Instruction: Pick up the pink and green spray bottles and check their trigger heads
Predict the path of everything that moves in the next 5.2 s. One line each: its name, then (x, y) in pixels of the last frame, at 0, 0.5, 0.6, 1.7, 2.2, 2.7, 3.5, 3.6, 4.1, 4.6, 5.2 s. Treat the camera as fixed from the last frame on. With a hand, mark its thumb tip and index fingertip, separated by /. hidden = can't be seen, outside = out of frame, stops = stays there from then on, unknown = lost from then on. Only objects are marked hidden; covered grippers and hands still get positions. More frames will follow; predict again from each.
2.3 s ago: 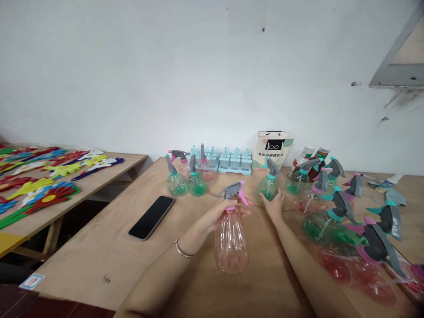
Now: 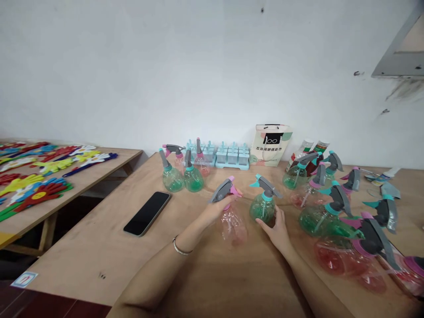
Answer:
pink spray bottle: (232, 221) (182, 203) (179, 199) (177, 193) stops
green spray bottle: (263, 208) (263, 207) (262, 207) (255, 213) (245, 212) (238, 208) (239, 227) (237, 234) (239, 220) (238, 214) (225, 197)
pink spray bottle: (341, 254) (341, 254) (341, 254) (341, 254) (341, 254) (305, 231) (271, 209) stops
left hand: (238, 195)/(237, 196) (186, 182)/(183, 181) (183, 179)/(175, 177) (265, 209)/(244, 180) (249, 207)/(241, 181) (245, 195)/(239, 181) (247, 196)/(250, 194) (251, 203)/(254, 201) (244, 191)/(245, 183) (243, 189)/(240, 184) (231, 185)/(229, 172)
right hand: (258, 218)/(271, 203) (258, 217)/(270, 204) (257, 218)/(270, 204) (249, 226)/(260, 208) unknown

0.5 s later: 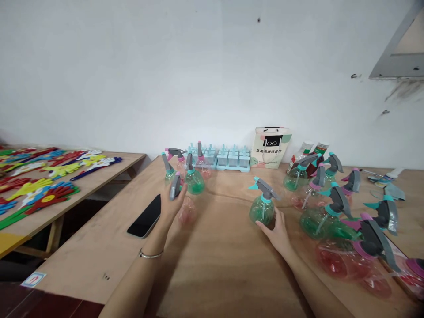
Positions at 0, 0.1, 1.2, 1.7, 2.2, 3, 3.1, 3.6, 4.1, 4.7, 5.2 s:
pink spray bottle: (184, 206) (181, 201) (179, 195) stops
green spray bottle: (263, 209) (262, 209) (255, 215) (245, 214) (238, 210) (237, 228) (235, 235) (238, 221) (236, 215) (225, 199) (220, 194)
pink spray bottle: (342, 257) (342, 257) (342, 257) (342, 257) (306, 233) (272, 211) stops
left hand: (187, 184)/(184, 184) (184, 182)/(177, 180) (264, 210)/(243, 183) (249, 209)/(241, 184) (245, 197)/(239, 183) (246, 198)/(248, 196) (249, 205)/(252, 203) (242, 192)/(244, 185) (242, 191)/(239, 186) (231, 187)/(229, 175) (229, 183)/(217, 170)
right hand: (258, 220)/(270, 206) (257, 220)/(270, 206) (250, 228)/(261, 210) unknown

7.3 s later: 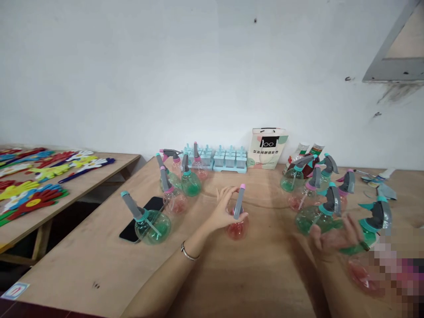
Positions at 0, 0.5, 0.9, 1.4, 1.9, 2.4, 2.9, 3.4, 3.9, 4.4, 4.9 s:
pink spray bottle: (236, 223) (229, 224) (224, 234) (235, 242) (238, 233) (234, 236) (220, 206) (212, 187) (215, 165) (216, 166) (216, 169)
green spray bottle: (314, 217) (287, 215) (264, 214) (264, 214) (263, 214) (263, 214) (263, 215) (263, 215) (261, 216) (258, 216) (244, 228)
left hand: (244, 215)/(241, 188) (240, 211)/(243, 196) (235, 209)/(237, 208) (245, 215)/(250, 210) (242, 209)/(244, 201) (238, 209)/(240, 205) (227, 196)/(224, 181) (222, 193)/(208, 181) (221, 170)/(209, 162) (220, 170)/(209, 163) (253, 221)/(245, 192)
right hand: (306, 219)/(333, 213) (283, 211)/(295, 201) (262, 221)/(267, 207) (263, 222)/(267, 206) (263, 223)/(268, 207) (263, 223)/(268, 206) (263, 223)/(268, 206) (262, 223)/(268, 207) (261, 224)/(266, 206) (258, 224)/(263, 206) (267, 222)/(274, 204)

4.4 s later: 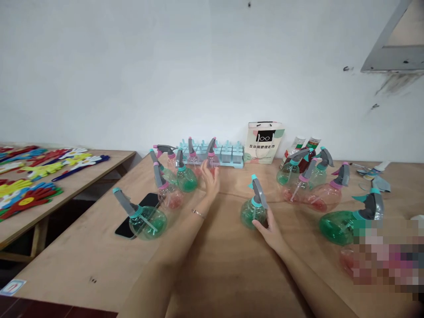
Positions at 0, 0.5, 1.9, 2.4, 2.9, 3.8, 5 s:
green spray bottle: (254, 210) (238, 222) (223, 238) (232, 231) (231, 233) (206, 195) (205, 178)
pink spray bottle: (295, 187) (295, 187) (261, 208) stops
left hand: (215, 166)/(205, 159) (248, 216)/(240, 187) (232, 222)/(248, 214) (232, 211)/(238, 204) (233, 210)/(236, 201) (213, 183)/(206, 172) (212, 189)/(198, 176)
right hand: (253, 219)/(258, 201) (262, 216)/(269, 199) (254, 219)/(268, 199) stops

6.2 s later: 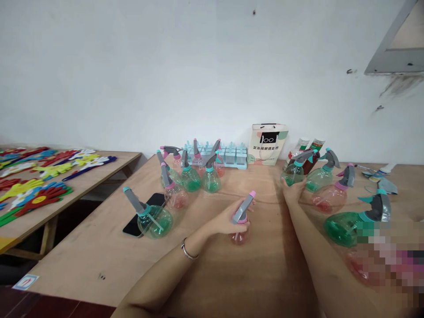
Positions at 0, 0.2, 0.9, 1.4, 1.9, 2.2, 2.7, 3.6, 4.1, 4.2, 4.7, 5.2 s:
pink spray bottle: (238, 225) (238, 229) (234, 230) (235, 234) (235, 238) (238, 249) (230, 235) (200, 190) stops
green spray bottle: (292, 173) (291, 174) (271, 212) (271, 212) (271, 212) (272, 211) (270, 212) (270, 212) (258, 213) (252, 214) (241, 224) (238, 228)
left hand: (247, 227)/(255, 199) (248, 222)/(254, 198) (237, 207)/(240, 204) (240, 210)/(245, 204) (241, 211)/(245, 204) (243, 218)/(250, 213) (244, 217)/(246, 207) (211, 180)/(188, 167) (246, 217)/(229, 181) (257, 225)/(240, 182) (248, 208)/(246, 191) (248, 212)/(248, 192)
right hand: (282, 176)/(304, 178) (279, 179)/(303, 178) (265, 224)/(277, 209) (265, 223)/(276, 208) (265, 224)/(275, 208) (264, 224)/(275, 208) (264, 224)/(275, 208) (264, 224)/(275, 208) (252, 227)/(261, 205) (249, 230)/(257, 205) (255, 234)/(253, 213) unknown

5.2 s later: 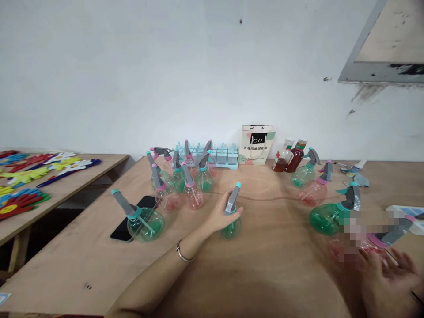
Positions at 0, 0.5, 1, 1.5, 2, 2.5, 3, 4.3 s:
green spray bottle: (231, 222) (228, 223) (232, 228) (237, 234) (235, 235) (235, 235) (190, 225) (174, 219)
pink spray bottle: (352, 249) (286, 222) (266, 202) (266, 202) (265, 201) (265, 202) (266, 203) (248, 219)

